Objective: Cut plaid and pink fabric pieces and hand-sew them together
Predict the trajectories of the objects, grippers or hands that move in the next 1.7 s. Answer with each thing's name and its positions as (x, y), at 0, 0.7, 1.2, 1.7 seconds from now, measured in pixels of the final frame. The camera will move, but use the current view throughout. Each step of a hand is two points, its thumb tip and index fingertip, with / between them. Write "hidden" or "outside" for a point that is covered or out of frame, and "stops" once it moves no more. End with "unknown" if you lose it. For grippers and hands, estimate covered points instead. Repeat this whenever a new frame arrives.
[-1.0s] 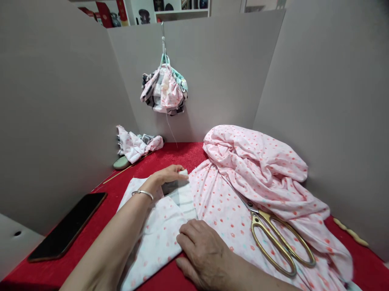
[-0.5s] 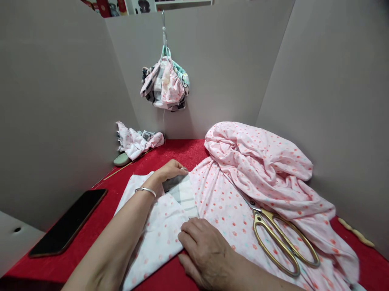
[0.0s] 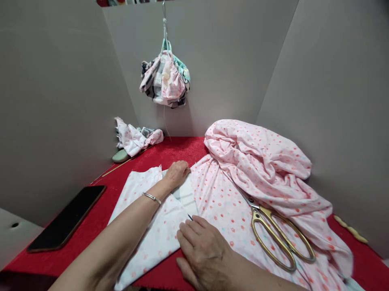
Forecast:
pale dotted and gray plaid fabric piece: (160, 226) (151, 226) (151, 227) (142, 219)
left hand: (189, 170)/(189, 170) (185, 201)/(185, 189) (186, 204)/(185, 188) (202, 258)/(207, 220)
right hand: (178, 262)/(177, 242) (227, 220)/(225, 222) (224, 221)/(227, 225) (217, 235)/(211, 225)

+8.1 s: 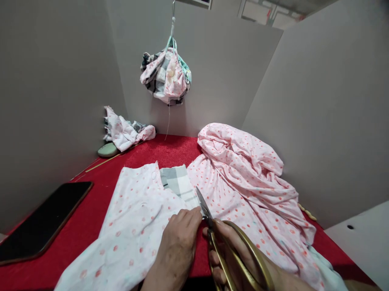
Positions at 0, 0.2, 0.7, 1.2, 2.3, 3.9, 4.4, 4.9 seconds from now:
gold-handled scissors: (215, 232) (217, 235) (215, 235) (216, 235) (212, 231) (208, 221) stops
right hand: (214, 220)/(210, 244) (216, 228)/(210, 258) (215, 221)/(210, 255) (215, 223)/(210, 251) (213, 217)/(206, 243) (210, 210)/(209, 242) (211, 213)/(210, 238) (207, 211)/(202, 229)

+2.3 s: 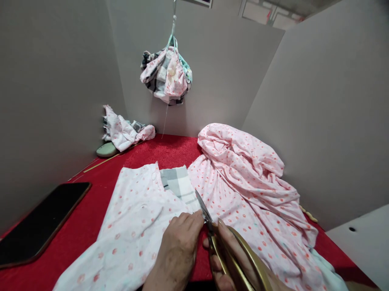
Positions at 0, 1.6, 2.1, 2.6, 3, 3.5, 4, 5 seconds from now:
gold-handled scissors: (214, 233) (210, 223) (209, 223) (210, 223) (208, 216) (209, 216) (208, 214) (205, 210)
left hand: (202, 226)/(209, 221) (199, 228)/(206, 213) (200, 228)/(207, 214) (200, 228)/(207, 215) (197, 229)/(205, 213) (201, 229)/(207, 215) (198, 228)/(208, 214) (196, 231)/(205, 214)
right hand: (215, 219)/(207, 246) (212, 212)/(210, 245) (212, 214)/(212, 240) (209, 213)/(204, 231) (206, 204)/(205, 229) (206, 202)/(202, 223) unknown

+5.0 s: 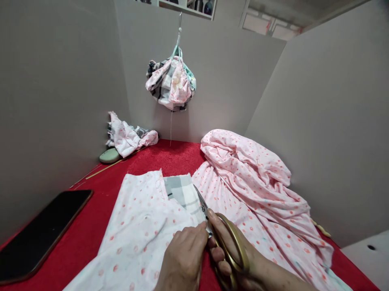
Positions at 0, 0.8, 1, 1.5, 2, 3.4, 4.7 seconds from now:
gold-handled scissors: (211, 223) (210, 213) (210, 213) (209, 213) (209, 212) (206, 203) (204, 199)
right hand: (206, 210)/(204, 226) (206, 199)/(205, 215) (204, 199)/(206, 215) (206, 201)/(205, 217) (206, 197)/(205, 215) (203, 190)/(205, 208) (201, 186)/(203, 205)

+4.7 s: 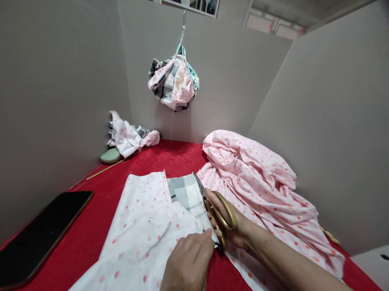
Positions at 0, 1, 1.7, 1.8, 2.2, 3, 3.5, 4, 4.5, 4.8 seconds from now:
gold-handled scissors: (208, 203) (216, 203) (221, 198) (222, 197) (226, 191) (218, 193) (217, 191) (217, 192) (218, 190) (213, 185)
pale dotted and gray plaid fabric piece: (153, 231) (164, 229) (173, 223) (173, 222) (175, 217) (172, 219) (172, 218) (173, 218) stops
left hand: (210, 254)/(216, 238) (192, 170)/(188, 167) (198, 178)/(193, 179) (198, 176)/(193, 178) (201, 172)/(196, 174) (197, 168)/(192, 171) stops
right hand: (205, 189)/(207, 209) (210, 189)/(210, 208) (210, 190)/(209, 203) (210, 190)/(209, 203) (219, 188)/(212, 204) (210, 192)/(209, 205) (211, 188)/(208, 202) (209, 188)/(207, 203) (208, 186)/(207, 200) (205, 183)/(202, 198)

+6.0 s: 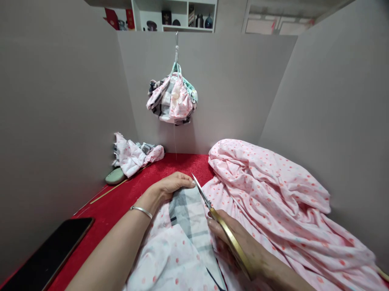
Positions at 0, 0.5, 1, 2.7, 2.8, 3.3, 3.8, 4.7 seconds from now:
gold-handled scissors: (215, 215) (211, 217) (209, 215) (256, 241) stops
pale dotted and gray plaid fabric piece: (171, 249) (170, 249) (170, 248) (156, 288) (154, 289) outside outside outside
left hand: (197, 186)/(193, 188) (196, 185)/(192, 188) (195, 186)/(197, 187) outside/(123, 267) outside/(121, 266) unknown
right hand: (206, 218)/(208, 224) (203, 222)/(206, 224) (201, 229)/(208, 220) unknown

